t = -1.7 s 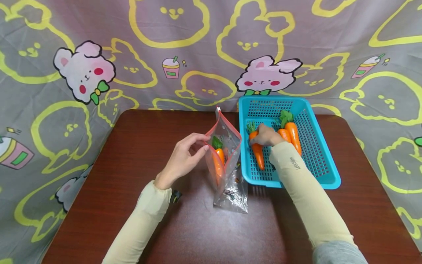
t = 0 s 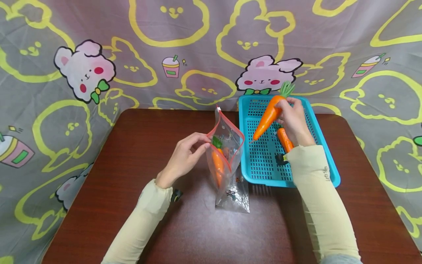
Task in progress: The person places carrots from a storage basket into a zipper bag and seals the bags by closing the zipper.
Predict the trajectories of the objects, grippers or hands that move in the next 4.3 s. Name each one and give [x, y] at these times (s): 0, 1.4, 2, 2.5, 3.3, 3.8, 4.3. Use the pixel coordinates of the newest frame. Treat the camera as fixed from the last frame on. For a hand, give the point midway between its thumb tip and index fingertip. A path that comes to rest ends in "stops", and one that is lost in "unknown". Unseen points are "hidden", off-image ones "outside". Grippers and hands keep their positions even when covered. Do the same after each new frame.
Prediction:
toy carrot with thin green stalks: [269, 116] [251, 106] [233, 123] [229, 134] [227, 144] [217, 163] [219, 162]
left hand: [210, 145] [210, 143] [210, 142] [209, 140] [208, 140] [207, 139] [203, 137]
right hand: [281, 100] [267, 89] [236, 106] [229, 118] [227, 130] [238, 125] [240, 128]

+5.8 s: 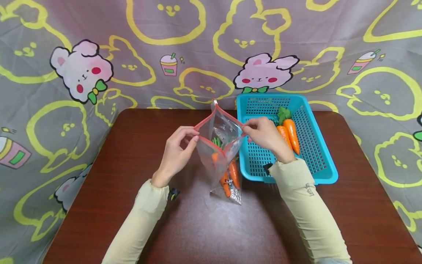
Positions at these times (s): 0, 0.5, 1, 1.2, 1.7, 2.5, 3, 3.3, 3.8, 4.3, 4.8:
toy carrot with green leaves: [284, 135] [284, 135] [284, 135] [284, 135] [284, 135] [281, 143] [279, 145] [279, 147] [276, 152] [270, 153] [266, 155]
right hand: [242, 129] [242, 130] [259, 115] [271, 108] [281, 115] [281, 128] [280, 132] [278, 136] [276, 138] [269, 140] [262, 143]

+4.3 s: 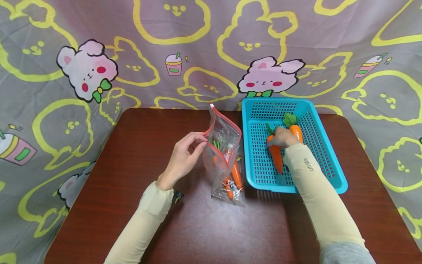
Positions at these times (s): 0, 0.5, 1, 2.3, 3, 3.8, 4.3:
toy carrot with green leaves: [276, 154] [272, 155] [267, 156] [268, 150] [271, 139] [269, 126] [268, 121]
right hand: [272, 141] [266, 144] [262, 145] [263, 137] [268, 126] [269, 108] [269, 100]

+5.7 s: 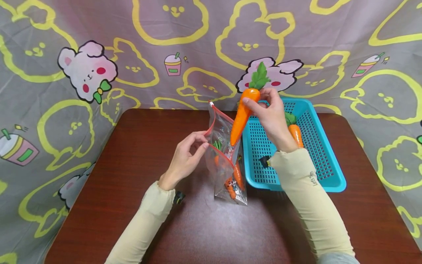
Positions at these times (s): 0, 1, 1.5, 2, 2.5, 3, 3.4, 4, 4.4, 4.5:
toy carrot with thin green stalks: [226, 178] [226, 178] [226, 178] [226, 178] [226, 178] [229, 185] [233, 185] stops
toy carrot with green leaves: [243, 114] [229, 127] [227, 136] [225, 145] [219, 157] [220, 157] stops
right hand: [251, 96] [234, 111] [229, 120] [225, 131] [229, 125] [236, 131] [241, 128] [246, 129] [245, 132] [244, 133]

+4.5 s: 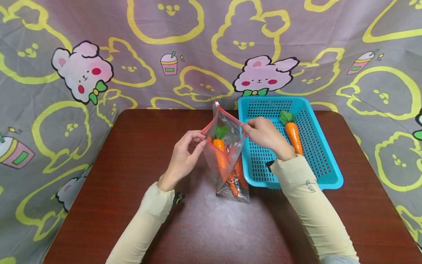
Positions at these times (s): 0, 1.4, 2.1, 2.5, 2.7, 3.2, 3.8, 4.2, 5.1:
toy carrot with green leaves: [294, 138] [294, 138] [294, 138] [292, 140] [292, 141] [291, 141] [286, 144] [282, 147] [280, 151]
right hand: [242, 131] [256, 115] [280, 107] [286, 120] [284, 123] [283, 127] [281, 129] [276, 132] [276, 136]

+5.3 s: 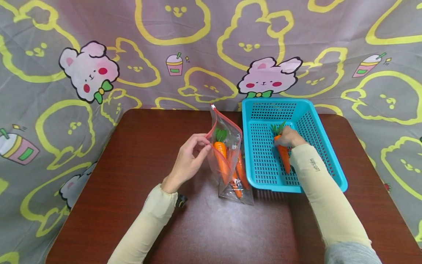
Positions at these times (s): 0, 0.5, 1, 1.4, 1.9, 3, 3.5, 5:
toy carrot with green leaves: [284, 153] [283, 152] [280, 146] [279, 141] [278, 139] [271, 133] [267, 120] [232, 128]
right hand: [278, 141] [278, 139] [277, 133] [276, 129] [275, 126] [271, 117] [268, 101] [236, 108]

